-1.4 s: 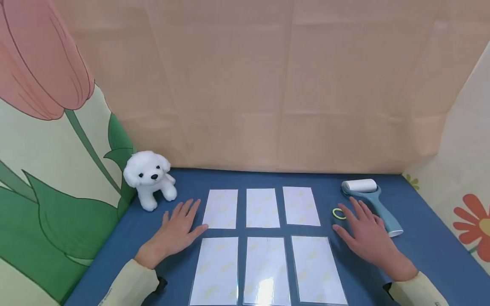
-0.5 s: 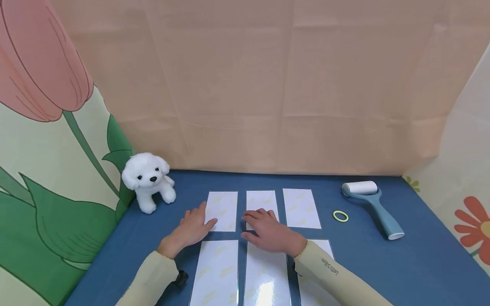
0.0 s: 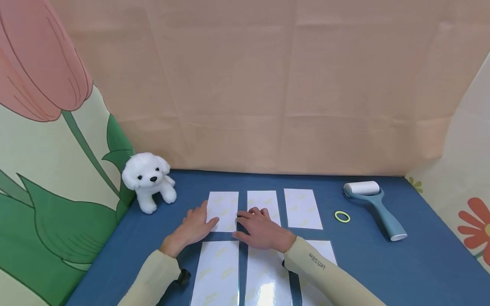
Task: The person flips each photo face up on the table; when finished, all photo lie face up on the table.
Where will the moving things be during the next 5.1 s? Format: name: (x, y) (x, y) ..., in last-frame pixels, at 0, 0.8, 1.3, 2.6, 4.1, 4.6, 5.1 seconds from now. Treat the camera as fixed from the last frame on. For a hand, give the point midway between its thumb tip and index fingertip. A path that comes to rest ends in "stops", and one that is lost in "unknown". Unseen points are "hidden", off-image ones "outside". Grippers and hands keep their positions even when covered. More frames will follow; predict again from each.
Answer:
raccoon photo: (222, 212) (223, 206) (233, 202) (247, 197) (241, 194) (234, 200) (225, 207)
left hand: (208, 210) (203, 192) (219, 188) (232, 201) (225, 203) (219, 211) (211, 219)
right hand: (232, 228) (230, 223) (234, 209) (255, 198) (251, 207) (245, 212) (235, 222)

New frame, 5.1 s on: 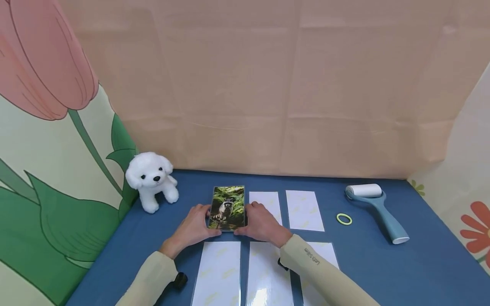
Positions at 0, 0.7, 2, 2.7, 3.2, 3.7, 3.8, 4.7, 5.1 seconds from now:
zebra photo: (265, 209) (265, 209) (265, 209) (265, 209) (265, 209) (266, 209) (267, 206) (285, 197) (283, 200)
left hand: (213, 219) (212, 222) (223, 211) (245, 220) (247, 223) (249, 214) (252, 207) (282, 209) (280, 217)
right hand: (236, 222) (236, 225) (259, 207) (279, 221) (278, 223) (276, 222) (275, 220) (282, 200) (290, 196)

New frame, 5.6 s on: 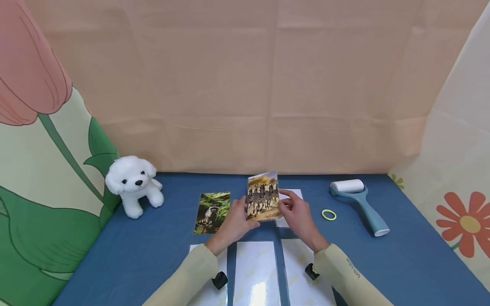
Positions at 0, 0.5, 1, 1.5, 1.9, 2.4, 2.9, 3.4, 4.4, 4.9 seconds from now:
zebra photo: (263, 197) (258, 195) (255, 201) (253, 207) (253, 210) stops
left hand: (250, 209) (245, 209) (241, 218) (240, 221) (239, 226) (238, 233) (239, 229) (257, 216) (276, 223) (278, 216)
right hand: (275, 196) (270, 203) (265, 211) (263, 217) (262, 223) (263, 225) (264, 222) (279, 211) (302, 218) (302, 219)

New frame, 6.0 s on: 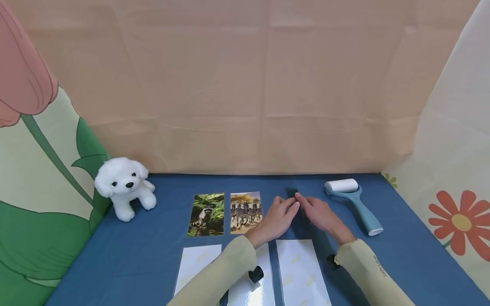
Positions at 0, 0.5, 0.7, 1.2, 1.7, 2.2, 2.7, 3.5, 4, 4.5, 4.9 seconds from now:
penguin photo: (295, 196) (295, 194) (299, 190) (295, 191) (289, 192) (287, 197) (285, 200) (284, 206) stops
left hand: (295, 201) (303, 210) (299, 210) (278, 205) (273, 207) (270, 209) (270, 213) (270, 227) (271, 230) (271, 231) (268, 219)
right hand: (295, 201) (307, 189) (310, 189) (308, 191) (300, 197) (297, 209) (297, 213) (296, 219) stops

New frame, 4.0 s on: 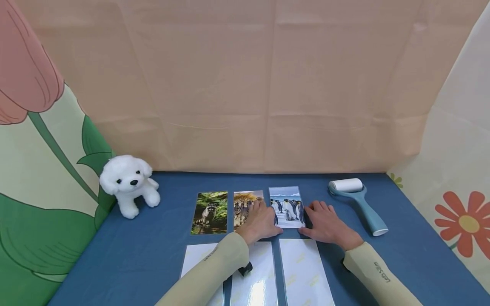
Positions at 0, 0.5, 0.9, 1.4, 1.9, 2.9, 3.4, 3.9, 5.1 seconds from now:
bamboo forest photo: (198, 266) (198, 266) (198, 266) (198, 266) (198, 266) (198, 266) (198, 266) (198, 266) (222, 278)
left hand: (274, 229) (274, 230) (271, 218) (256, 219) (239, 231) (199, 258) (181, 272) (180, 276) (218, 262)
right hand: (299, 220) (298, 220) (299, 218) (290, 221) (277, 231) (236, 265) (220, 282) (220, 286) (226, 261)

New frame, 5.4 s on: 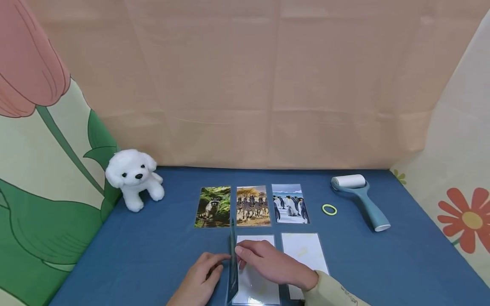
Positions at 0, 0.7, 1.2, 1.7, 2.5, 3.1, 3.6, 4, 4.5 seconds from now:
bamboo forest photo: (233, 263) (236, 256) (232, 248) (229, 249) (225, 249) (212, 259) (203, 268) stops
left hand: (224, 261) (225, 262) (219, 259) (213, 262) (210, 262) (197, 272) (188, 280) (188, 282) (194, 269)
right hand: (231, 251) (240, 240) (244, 235) (244, 242) (238, 259) (225, 274) (218, 284) (219, 284) (224, 278)

